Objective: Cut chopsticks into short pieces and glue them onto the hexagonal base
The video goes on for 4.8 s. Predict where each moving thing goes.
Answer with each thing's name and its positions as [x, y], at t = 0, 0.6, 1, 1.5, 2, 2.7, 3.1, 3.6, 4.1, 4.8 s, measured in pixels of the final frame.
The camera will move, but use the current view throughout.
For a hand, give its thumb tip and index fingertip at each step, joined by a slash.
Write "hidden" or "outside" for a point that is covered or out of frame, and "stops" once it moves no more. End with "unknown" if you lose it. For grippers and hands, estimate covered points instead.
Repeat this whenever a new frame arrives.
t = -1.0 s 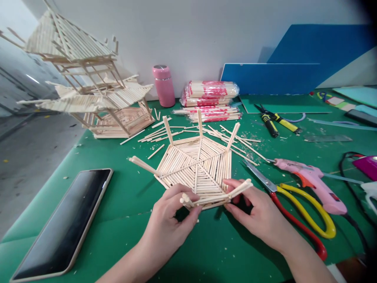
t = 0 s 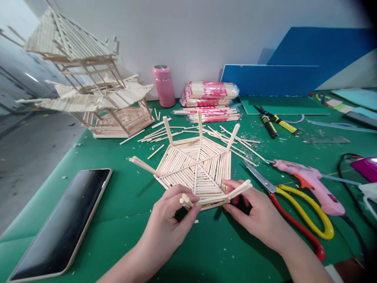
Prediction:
wooden chopstick piece: [195, 222] [195, 222] [195, 222] [195, 222] [195, 222] [173, 239] [195, 246] [215, 225] [213, 221] [218, 236]
left hand: [195, 205]/[198, 209] [197, 208]/[199, 194] [182, 222]/[181, 200] [171, 236]/[174, 235] [170, 218]/[172, 222] [170, 222]/[173, 212] [190, 211]/[191, 206] [188, 207]/[193, 204] [180, 203]/[178, 190] [204, 236]/[208, 242]
right hand: [229, 204]/[222, 184] [230, 205]/[222, 184] [229, 207]/[223, 183] [249, 214]/[243, 190] [281, 227]/[277, 214] [186, 243]/[176, 233] [212, 242]/[200, 235] [228, 217]/[229, 223] [226, 212]/[228, 220] [230, 233]/[228, 240]

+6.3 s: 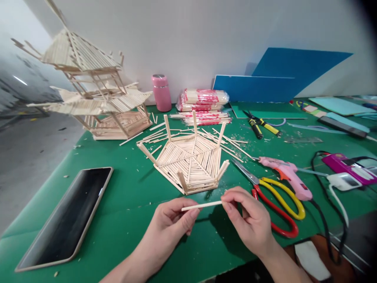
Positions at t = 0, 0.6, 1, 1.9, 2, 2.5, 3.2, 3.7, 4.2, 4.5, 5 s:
wooden chopstick piece: [202, 205] [207, 208] [201, 208] [202, 194] [202, 194] [202, 190] [201, 196] [201, 199] [202, 198] [204, 199] [206, 203]
left hand: [199, 209]/[202, 214] [200, 214]/[205, 210] [199, 205]/[198, 211] [197, 195]/[196, 200] [198, 194]/[196, 199] [199, 190]/[196, 196] [198, 196]/[197, 201] [186, 206]/[191, 199] [184, 205]/[191, 199] [185, 206]/[191, 201] [191, 211]/[195, 208]
right hand: [227, 206]/[224, 206] [227, 206]/[224, 205] [225, 206]/[221, 206] [222, 197]/[224, 181] [220, 197]/[222, 180] [217, 191]/[220, 178] [222, 193]/[220, 197] [224, 194]/[220, 200] [233, 143]/[232, 142] [224, 147]/[224, 143] [247, 149]/[248, 151]

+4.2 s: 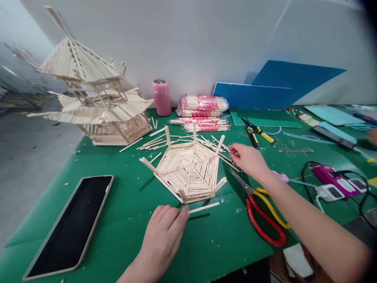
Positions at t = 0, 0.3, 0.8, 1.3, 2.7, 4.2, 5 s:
wooden chopstick piece: [200, 209] [202, 210] [204, 213] [195, 230] [200, 230] stops
wooden chopstick piece: hidden hidden [250, 156] [212, 212] [201, 200] stops
left hand: [184, 217]/[190, 211] [184, 218]/[191, 212] [190, 222]/[194, 219] [189, 231]/[189, 221] [187, 205]/[188, 209] [183, 203]/[185, 207] [183, 202]/[185, 208]
right hand: [231, 154]/[230, 152] [222, 156]/[222, 152] [244, 164]/[245, 165] [209, 214]/[208, 215] [222, 200]/[218, 205] [218, 200]/[220, 200] [214, 199]/[216, 192]

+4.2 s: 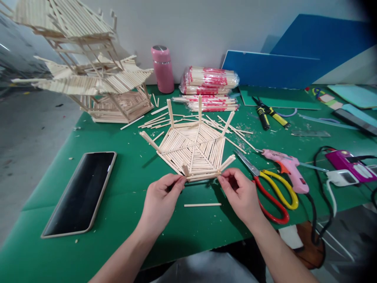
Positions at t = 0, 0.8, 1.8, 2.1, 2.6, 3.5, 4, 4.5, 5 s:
right hand: [221, 179]/[224, 179] [218, 178]/[220, 171] [218, 178]/[221, 168] [205, 179]/[229, 153] [203, 182]/[225, 155] [204, 176]/[222, 152] stops

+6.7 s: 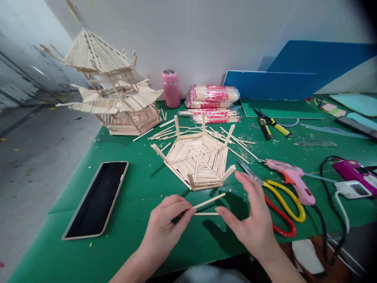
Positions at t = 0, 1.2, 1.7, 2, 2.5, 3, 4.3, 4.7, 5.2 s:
wooden chopstick piece: [206, 203] [208, 237] [221, 220] [216, 209] [218, 190] [221, 192] [239, 214] [237, 207] [235, 203]
red and yellow scissors: [274, 197] [274, 197] [272, 195] [272, 195] [279, 240] [244, 247] hidden [242, 255] [243, 250]
left hand: [193, 208]/[195, 214] [201, 239]/[205, 250] [200, 233]/[208, 241] [198, 227]/[205, 233] [203, 214]/[207, 224] [203, 214]/[210, 225] [211, 230]/[221, 243] [212, 225]/[221, 237] [210, 218]/[219, 233]
right hand: [220, 205]/[233, 176] [219, 239]/[212, 239] [279, 203]/[276, 192] [278, 196]/[277, 192] [292, 264]/[277, 226] outside/[239, 230] unknown

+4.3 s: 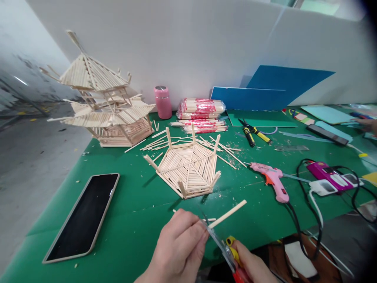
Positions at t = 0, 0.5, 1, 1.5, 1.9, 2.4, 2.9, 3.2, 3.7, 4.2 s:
wooden chopstick piece: [224, 216] [222, 210] [221, 206] [222, 212] [218, 209] [218, 212] [217, 211] [218, 215] [227, 211] [193, 181]
red and yellow scissors: hidden [232, 258] [231, 251] [232, 255] [230, 256] [231, 258] [229, 259] [227, 259] [233, 252] [267, 241]
left hand: [200, 233]/[209, 244] [201, 228]/[209, 239] [199, 222]/[207, 235] [206, 225]/[211, 244] [203, 223]/[204, 242] [205, 224]/[206, 243] [207, 226]/[205, 245] [204, 231]/[205, 248] [208, 225]/[214, 243] [176, 214]/[183, 222]

